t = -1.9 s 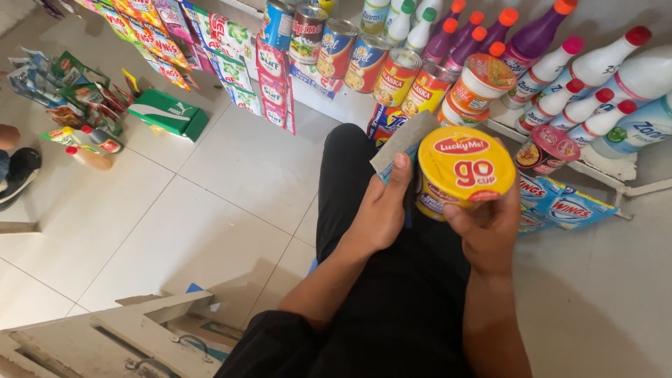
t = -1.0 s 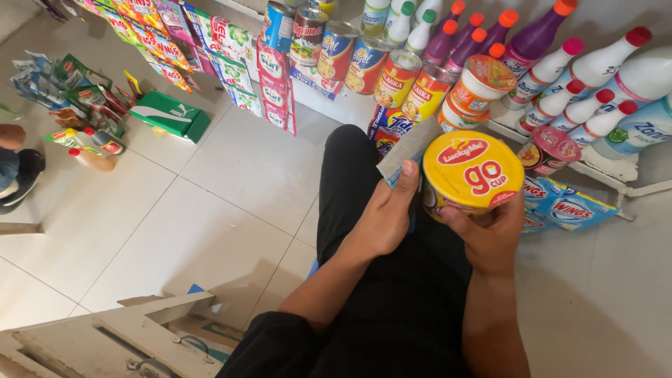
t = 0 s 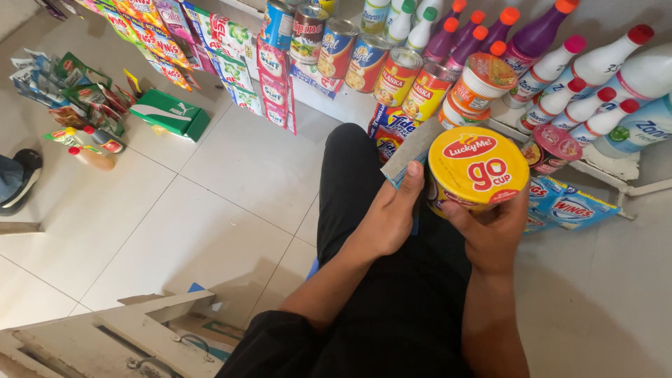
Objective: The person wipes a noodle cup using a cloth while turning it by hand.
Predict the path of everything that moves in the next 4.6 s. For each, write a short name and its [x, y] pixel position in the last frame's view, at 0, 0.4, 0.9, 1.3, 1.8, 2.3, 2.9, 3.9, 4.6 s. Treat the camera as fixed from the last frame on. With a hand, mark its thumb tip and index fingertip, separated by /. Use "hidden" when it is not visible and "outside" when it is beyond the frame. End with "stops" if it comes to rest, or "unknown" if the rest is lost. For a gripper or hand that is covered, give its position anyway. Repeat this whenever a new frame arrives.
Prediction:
right hand: [445, 204]/[495, 159] [448, 204]/[500, 158] [452, 207]/[499, 160] [455, 202]/[508, 159] [485, 197]/[525, 156] [472, 200]/[522, 155] [456, 194]/[503, 149] [499, 200]/[507, 155] [458, 208]/[498, 162]

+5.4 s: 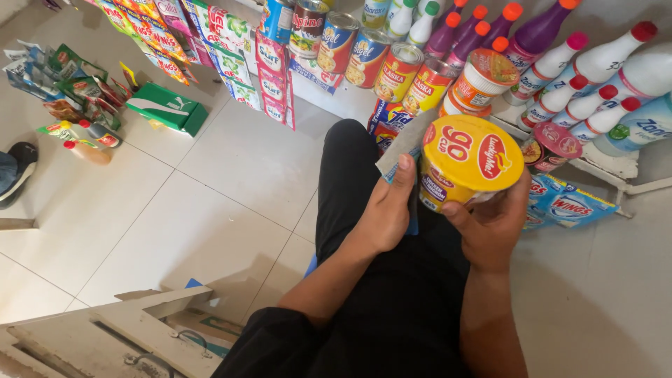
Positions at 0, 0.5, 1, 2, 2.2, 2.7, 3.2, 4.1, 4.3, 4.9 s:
right hand: [449, 207]/[494, 155] [480, 193]/[507, 147] [457, 198]/[508, 150] [462, 204]/[503, 158] [444, 202]/[495, 160] [447, 212]/[493, 163] [472, 213]/[511, 158] [469, 213]/[505, 163] [474, 209]/[513, 160] [470, 221]/[496, 161]

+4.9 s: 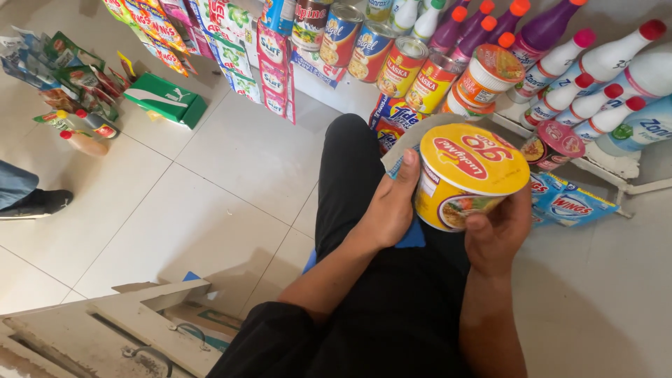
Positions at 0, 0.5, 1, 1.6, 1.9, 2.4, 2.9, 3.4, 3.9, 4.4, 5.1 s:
left hand: [411, 150]/[443, 142] [413, 151]/[446, 141] [410, 152]/[438, 139] [412, 150]/[442, 139] [413, 151]/[443, 139] [414, 150]/[442, 136] [412, 147]/[440, 124] [409, 148]/[439, 129] [412, 148]/[441, 135] [413, 150]/[448, 131] [412, 150]/[442, 140]
right hand: [476, 219]/[503, 159] [459, 216]/[491, 163] [504, 200]/[510, 154] [464, 209]/[495, 160] [464, 208]/[495, 161] [465, 208]/[494, 162] [467, 206]/[496, 160] [466, 204]/[494, 159] [465, 203]/[494, 160] [479, 210]/[497, 166] [461, 195]/[497, 152]

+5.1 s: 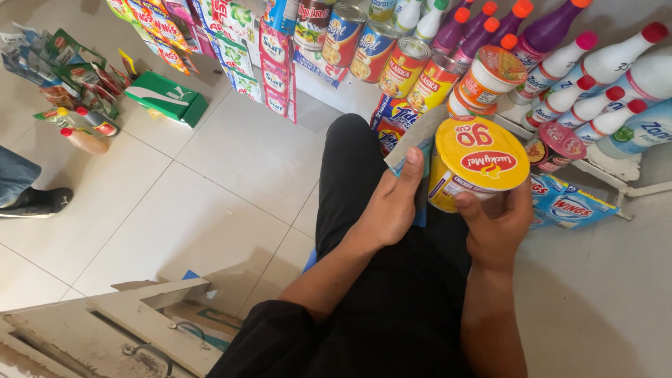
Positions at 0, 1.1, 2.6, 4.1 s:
left hand: [413, 150]/[443, 140] [412, 149]/[442, 138] [412, 147]/[444, 140] [427, 153]/[452, 126]
right hand: [462, 195]/[498, 152] [456, 206]/[486, 161] [454, 204]/[498, 156] [470, 200]/[515, 158]

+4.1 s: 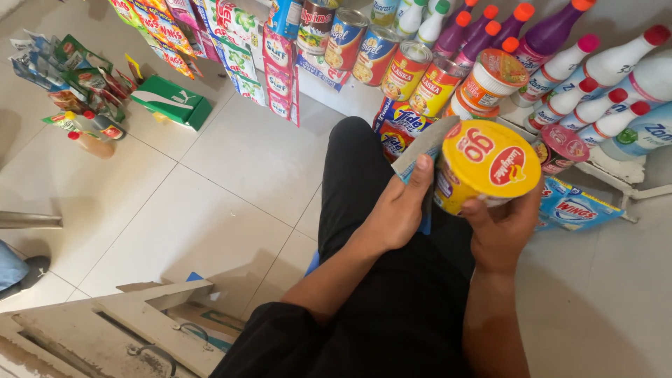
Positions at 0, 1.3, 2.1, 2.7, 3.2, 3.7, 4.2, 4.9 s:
yellow Lucky Me noodle cup: [486, 166] [480, 163] [469, 177] [468, 175] [484, 160] [486, 159] [485, 160] [481, 162]
left hand: [426, 155]/[451, 129] [415, 152]/[443, 143] [411, 149]/[446, 145] [411, 149]/[445, 143] stops
right hand: [470, 202]/[515, 160] [461, 196]/[509, 155] [474, 216]/[492, 167] [474, 212]/[493, 161] [467, 192]/[509, 155] [468, 192]/[513, 154] [466, 195]/[511, 155] [464, 197]/[507, 157]

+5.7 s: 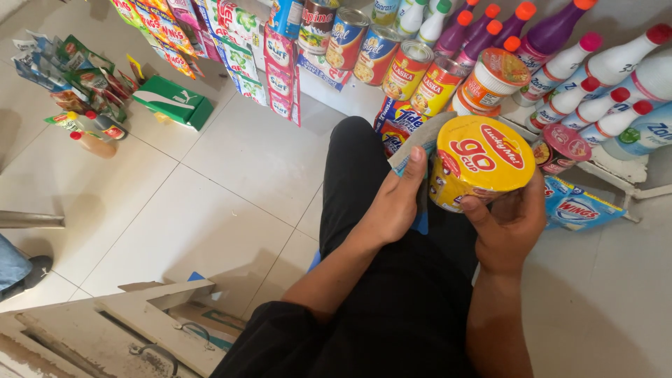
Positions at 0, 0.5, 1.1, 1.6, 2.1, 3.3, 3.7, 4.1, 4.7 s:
yellow Lucky Me noodle cup: [481, 162] [479, 162] [483, 161] [476, 167] [472, 176] [475, 168] [480, 164] [482, 162] [473, 164]
right hand: [464, 198]/[509, 155] [462, 199]/[506, 157] [466, 198]/[508, 156] [463, 203]/[500, 161] [474, 217]/[497, 166] [470, 204]/[503, 154] [470, 198]/[505, 156] [471, 195]/[505, 155] [492, 195]/[514, 161]

